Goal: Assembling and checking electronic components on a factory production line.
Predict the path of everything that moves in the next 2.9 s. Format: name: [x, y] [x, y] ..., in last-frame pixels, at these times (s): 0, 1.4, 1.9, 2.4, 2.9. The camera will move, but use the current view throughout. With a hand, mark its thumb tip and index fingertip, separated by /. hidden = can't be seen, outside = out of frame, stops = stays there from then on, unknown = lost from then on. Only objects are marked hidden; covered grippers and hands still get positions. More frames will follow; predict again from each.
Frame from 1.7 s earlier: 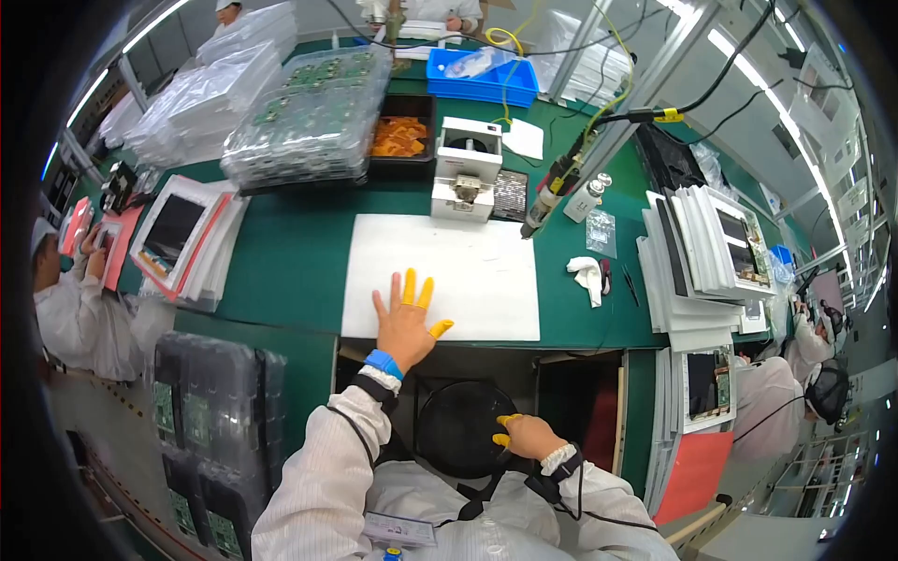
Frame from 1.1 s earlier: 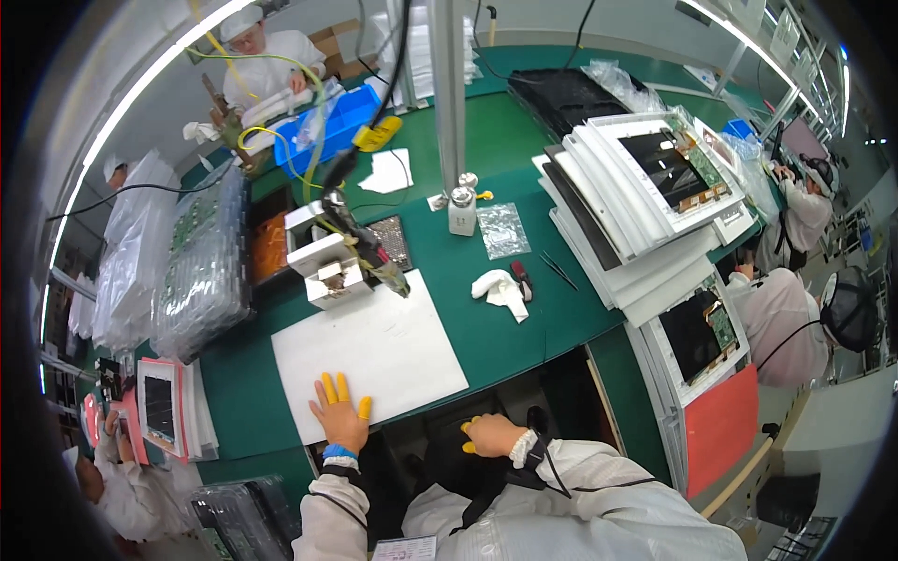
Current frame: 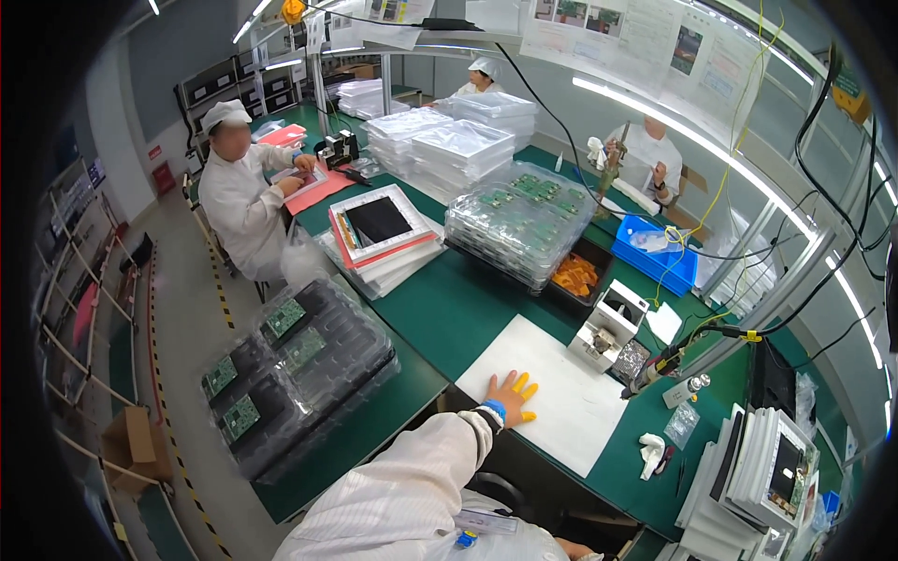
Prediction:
right hand: [540, 560]/[541, 559] [508, 555]/[507, 553] [510, 543]/[511, 540] [515, 555]/[517, 552] [521, 560]/[522, 558]

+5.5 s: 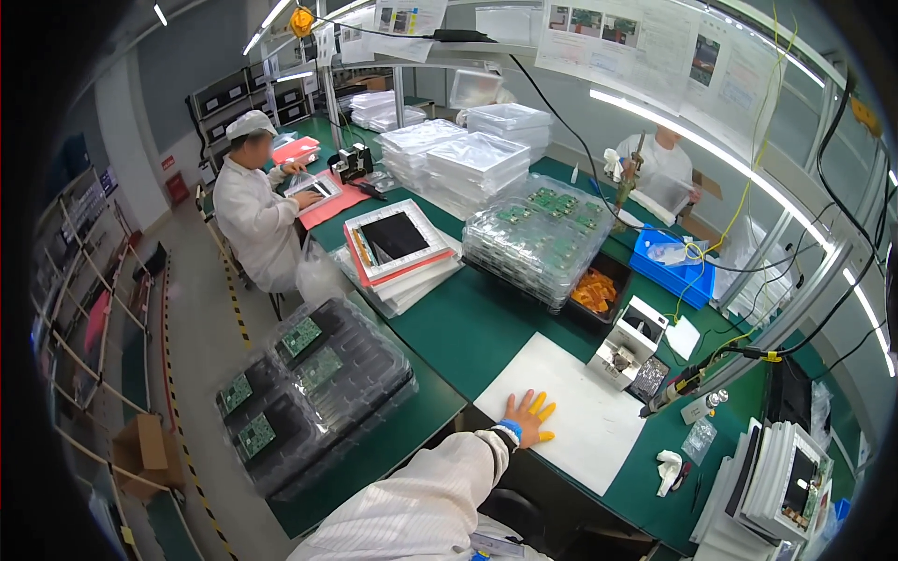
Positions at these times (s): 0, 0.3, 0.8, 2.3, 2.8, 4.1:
left hand: [552, 433]/[552, 403] [551, 433]/[552, 403] [473, 523]/[473, 525] [469, 541]/[475, 539] [469, 547]/[472, 545] [594, 506]/[594, 496]

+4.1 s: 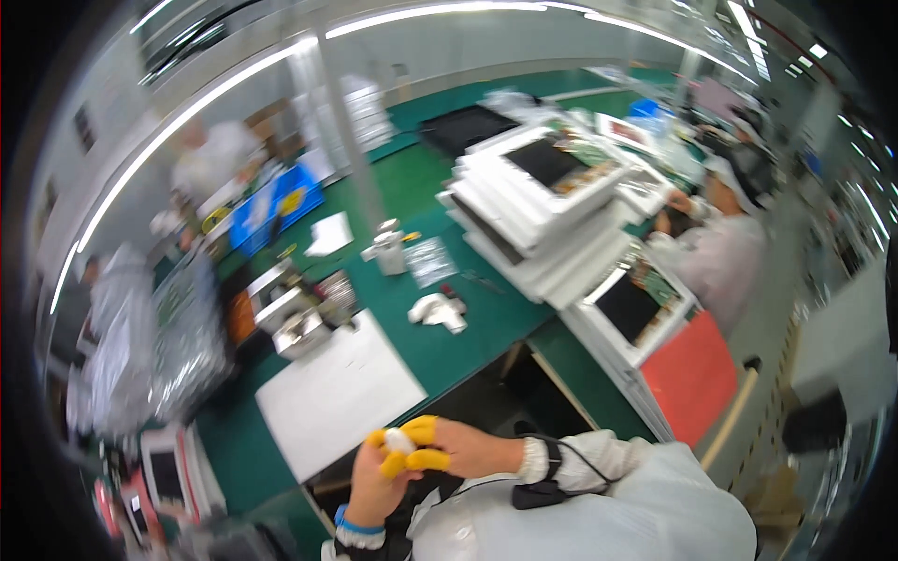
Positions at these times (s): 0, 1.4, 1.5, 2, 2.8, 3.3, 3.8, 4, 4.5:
small white rounded case: [398, 442] [393, 430] [396, 424] [402, 436] [368, 487] [364, 474] [369, 461] [357, 467] hidden
left hand: [397, 447]/[397, 433] [361, 440]/[363, 422] [363, 440]/[366, 423] [387, 472]/[383, 462] [408, 518]/[390, 504] [407, 500]/[397, 497] [390, 477]/[401, 483] [383, 482]/[391, 488] [352, 462]/[394, 481]
right hand: [412, 460]/[400, 447] [393, 433]/[377, 430] [394, 425]/[378, 420] [395, 450]/[385, 437] [393, 485]/[354, 482] [392, 469]/[358, 465] [393, 453]/[357, 453] [382, 458]/[347, 458] [385, 449]/[363, 448]

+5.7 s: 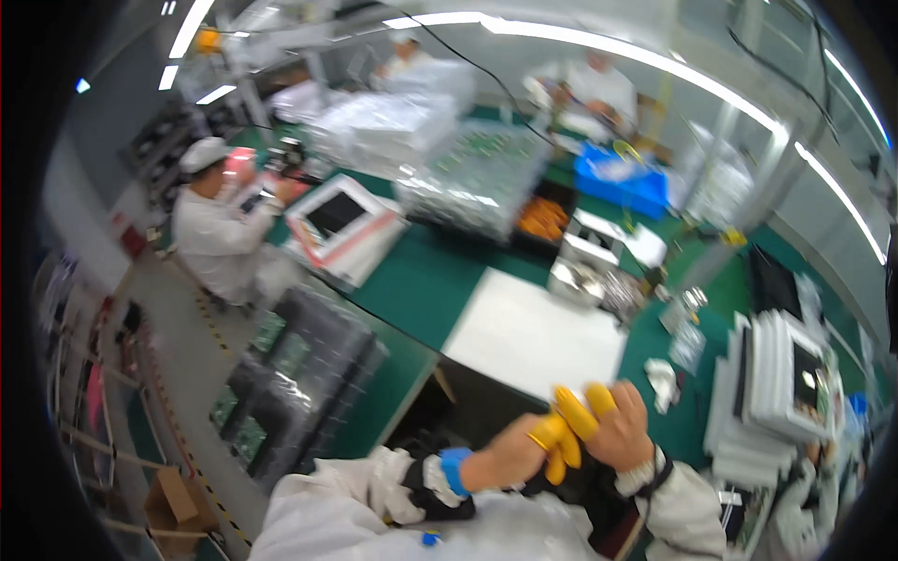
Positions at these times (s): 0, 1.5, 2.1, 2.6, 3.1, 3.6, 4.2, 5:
left hand: [564, 420]/[575, 456] [418, 414]/[428, 426] stops
right hand: [580, 420]/[565, 395] [429, 418]/[429, 409] [427, 418]/[429, 410] [431, 420]/[431, 412] [423, 414]/[423, 405] [422, 418]/[422, 406] [423, 421]/[422, 406] [431, 415]/[428, 402]

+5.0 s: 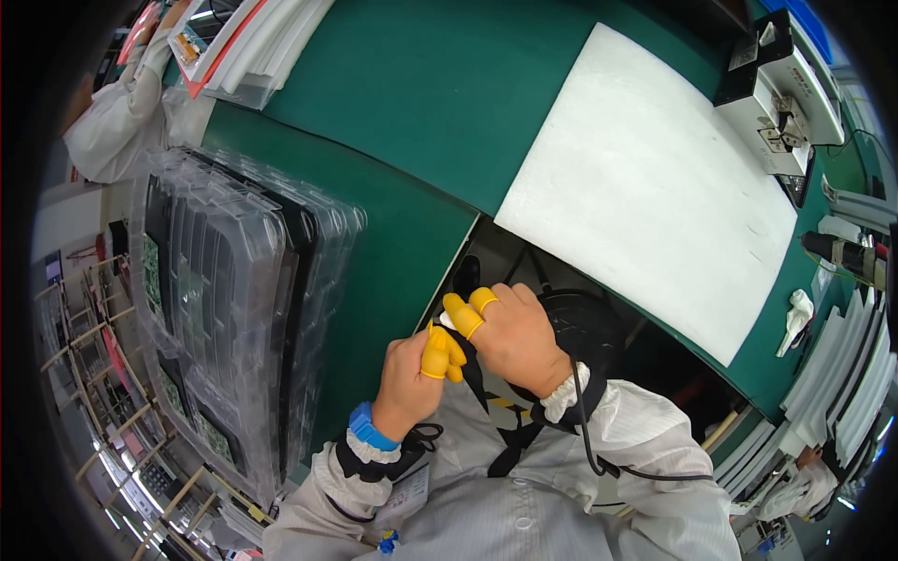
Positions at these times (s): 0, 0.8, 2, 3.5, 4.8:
black round stool: [578, 334] [578, 334] [578, 334] [555, 349] hidden
small white rounded case: [450, 320] [556, 390] [598, 428] hidden [662, 382]
left hand: [447, 349]/[452, 354] [524, 432]/[513, 426] [561, 492]/[547, 485] [526, 325]/[519, 300] [612, 411]/[620, 398]
right hand: [468, 329]/[459, 304] [557, 397]/[537, 383] [594, 435]/[580, 433] [603, 328]/[600, 315] [656, 391]/[665, 372]

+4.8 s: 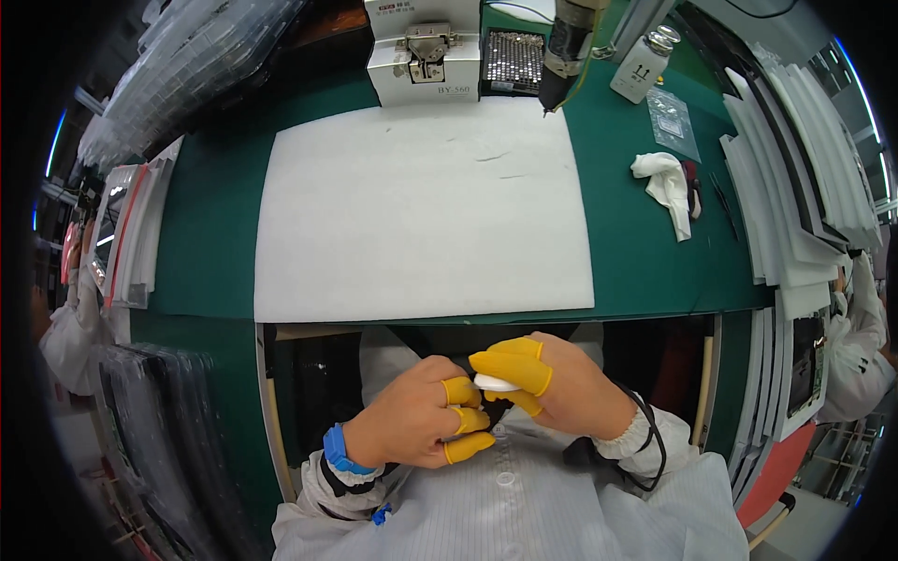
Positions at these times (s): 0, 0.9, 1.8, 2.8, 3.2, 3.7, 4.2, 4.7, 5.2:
small white rounded case: [495, 381] [553, 423] [543, 399] [524, 391] [495, 426] [492, 429] [509, 429] [594, 384] [584, 339]
left hand: [481, 442]/[483, 425] [548, 511]/[523, 499] [564, 488]/[560, 483] [554, 486]/[548, 477] [492, 482]/[468, 471] [500, 491]/[472, 474] [517, 498]/[499, 481] [602, 442]/[581, 429] [601, 394]/[576, 382]
right hand: [504, 395]/[481, 369] [548, 429]/[530, 414] [526, 407]/[521, 389] [511, 405]/[509, 376] [502, 426]/[479, 410] [514, 432]/[495, 421] [527, 435]/[505, 422] [578, 400]/[597, 374] [570, 358]/[587, 362]

